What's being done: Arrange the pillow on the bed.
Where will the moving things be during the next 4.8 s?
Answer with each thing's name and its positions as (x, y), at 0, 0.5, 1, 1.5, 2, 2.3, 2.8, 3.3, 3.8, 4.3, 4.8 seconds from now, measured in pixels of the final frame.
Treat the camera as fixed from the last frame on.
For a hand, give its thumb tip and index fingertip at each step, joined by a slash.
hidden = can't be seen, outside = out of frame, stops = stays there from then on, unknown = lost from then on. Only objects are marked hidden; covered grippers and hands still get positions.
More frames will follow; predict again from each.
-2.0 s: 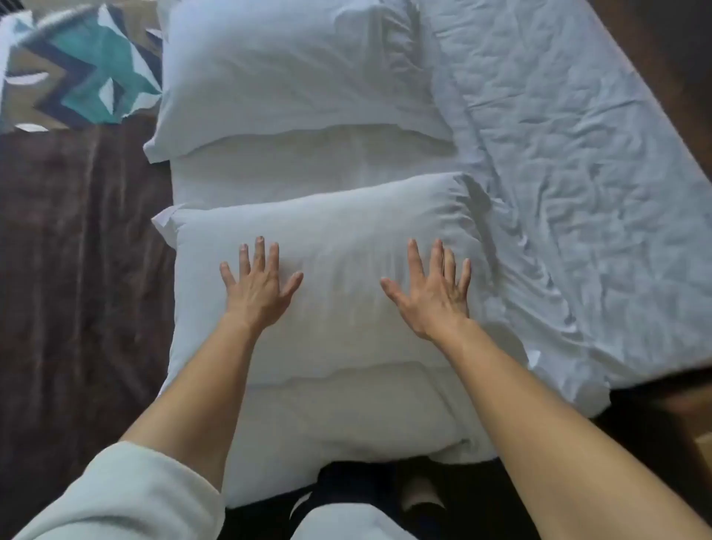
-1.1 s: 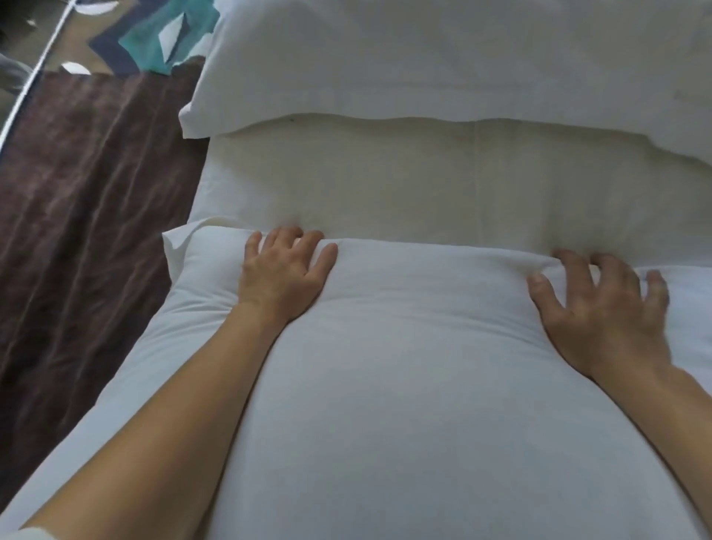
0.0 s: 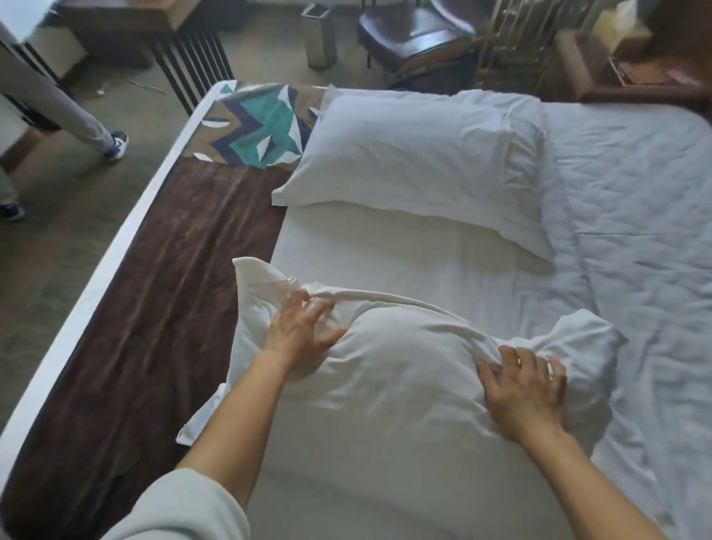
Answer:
white pillow: (406, 395) (396, 456) outside outside (390, 527) (389, 525) (365, 471) (403, 466) (414, 458) (434, 441) (455, 515)
left hand: (344, 331)/(331, 305) (318, 409)/(298, 340) (242, 496)/(231, 431) (228, 506)/(201, 474) (215, 480)/(224, 443) (43, 380)/(60, 349) (276, 437)/(275, 379) (246, 394)/(239, 339) (261, 365)/(262, 337) (311, 317)/(307, 287) (322, 396)/(323, 355)
right hand: (485, 371)/(506, 366) (519, 483)/(520, 467) outside (557, 515)/(563, 514) (550, 498)/(567, 513) (552, 482)/(567, 502) (400, 483)/(429, 419) (560, 506)/(586, 479) (558, 486)/(572, 462) outside (666, 534)/(646, 532)

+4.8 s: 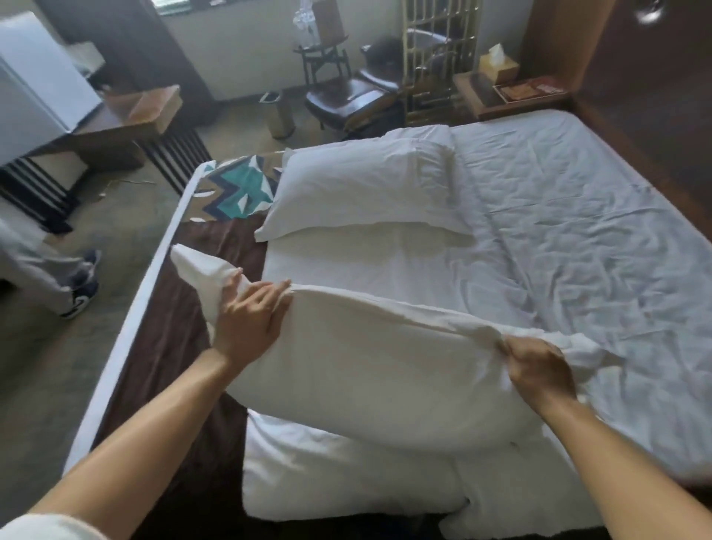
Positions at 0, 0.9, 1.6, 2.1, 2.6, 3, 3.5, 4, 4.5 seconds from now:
white pillow: (384, 367) (590, 353) outside outside outside outside outside outside outside
left hand: (282, 291)/(283, 278) (476, 238)/(478, 221) (635, 226)/(626, 202) (698, 131)/(673, 116) outside outside outside outside outside
right hand: (501, 343)/(507, 357) outside outside outside outside outside outside outside outside

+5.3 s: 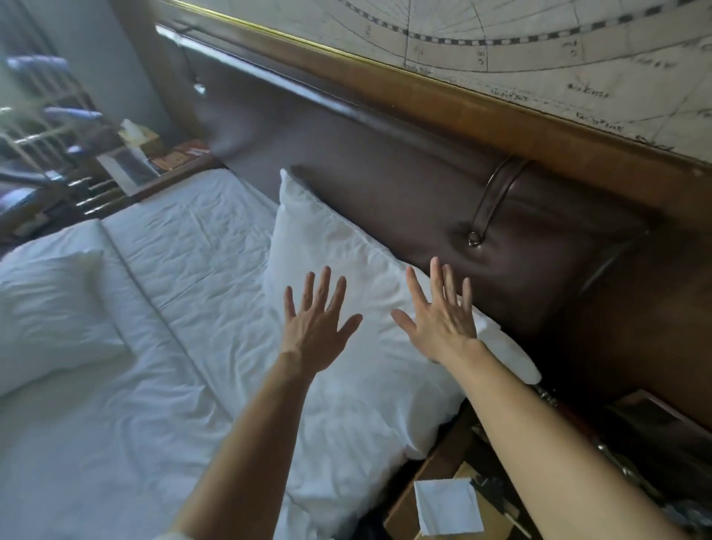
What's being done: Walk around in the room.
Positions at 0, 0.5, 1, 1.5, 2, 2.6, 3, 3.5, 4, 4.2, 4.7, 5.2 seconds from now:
left hand: (360, 312)/(341, 276) (236, 464)/(176, 420) outside unknown
right hand: (396, 306)/(415, 264) (294, 410)/(305, 337) outside unknown

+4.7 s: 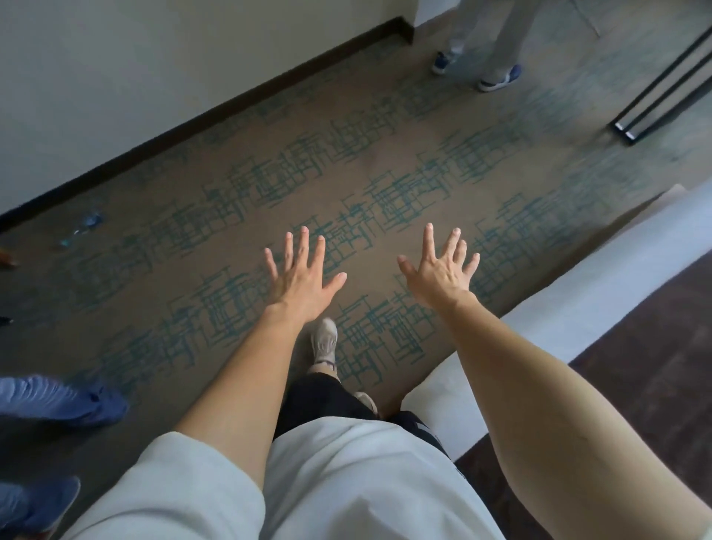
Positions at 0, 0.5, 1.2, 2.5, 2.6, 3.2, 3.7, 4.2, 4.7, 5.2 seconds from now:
left hand: (344, 271)/(317, 235) (411, 171)/(404, 140) (505, 144)/(508, 119) outside outside outside outside outside outside outside
right hand: (403, 255)/(431, 226) (473, 185)/(510, 179) (551, 173)/(592, 180) outside outside outside outside outside outside outside

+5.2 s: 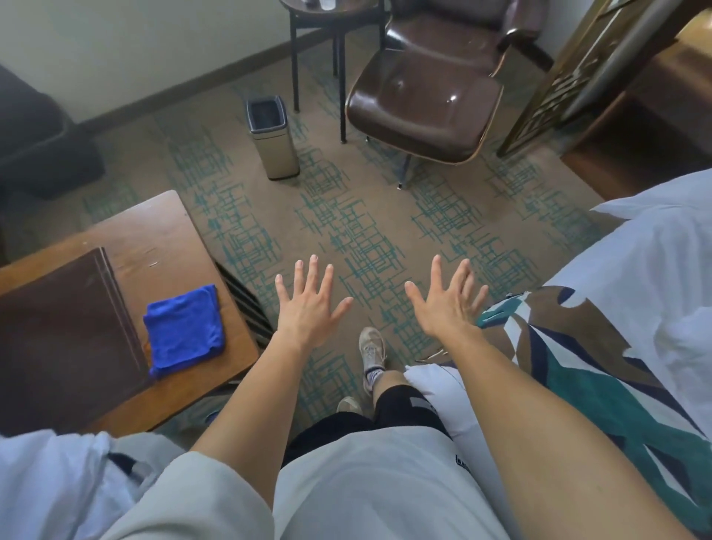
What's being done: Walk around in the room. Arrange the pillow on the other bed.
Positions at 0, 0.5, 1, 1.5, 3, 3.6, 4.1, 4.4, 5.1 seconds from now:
white pillow: (690, 356) (690, 356) (690, 356) (690, 356) (690, 356) (690, 356) (690, 356) outside (705, 375)
left hand: (350, 295)/(328, 264) (407, 219)/(388, 191) (486, 182)/(477, 157) (557, 153)/(561, 136) outside outside outside outside outside
right hand: (411, 282)/(440, 257) (450, 224)/(477, 210) (517, 195)/(546, 195) (582, 178)/(613, 192) outside outside outside outside outside

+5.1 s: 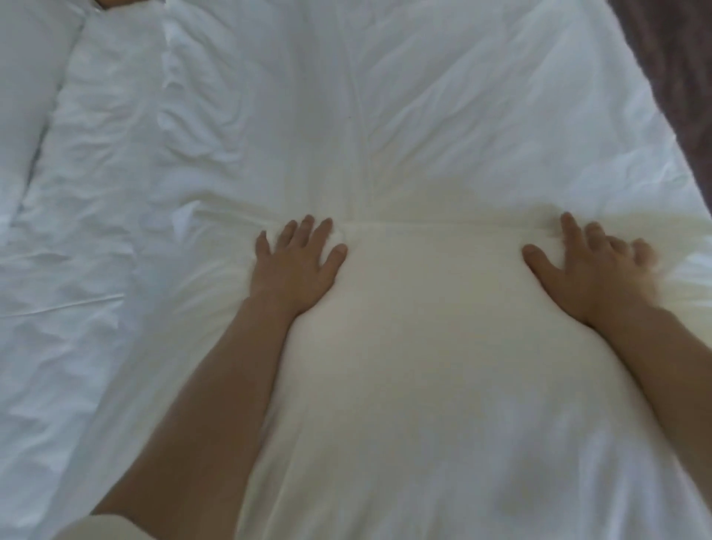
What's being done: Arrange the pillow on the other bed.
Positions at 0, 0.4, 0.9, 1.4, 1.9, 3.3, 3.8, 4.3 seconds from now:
white pillow: (423, 379) (472, 472) outside outside outside hidden hidden hidden
left hand: (338, 247)/(325, 219) (299, 358)/(282, 289) outside unknown
right hand: (530, 247)/(568, 216) (594, 354)/(648, 277) unknown

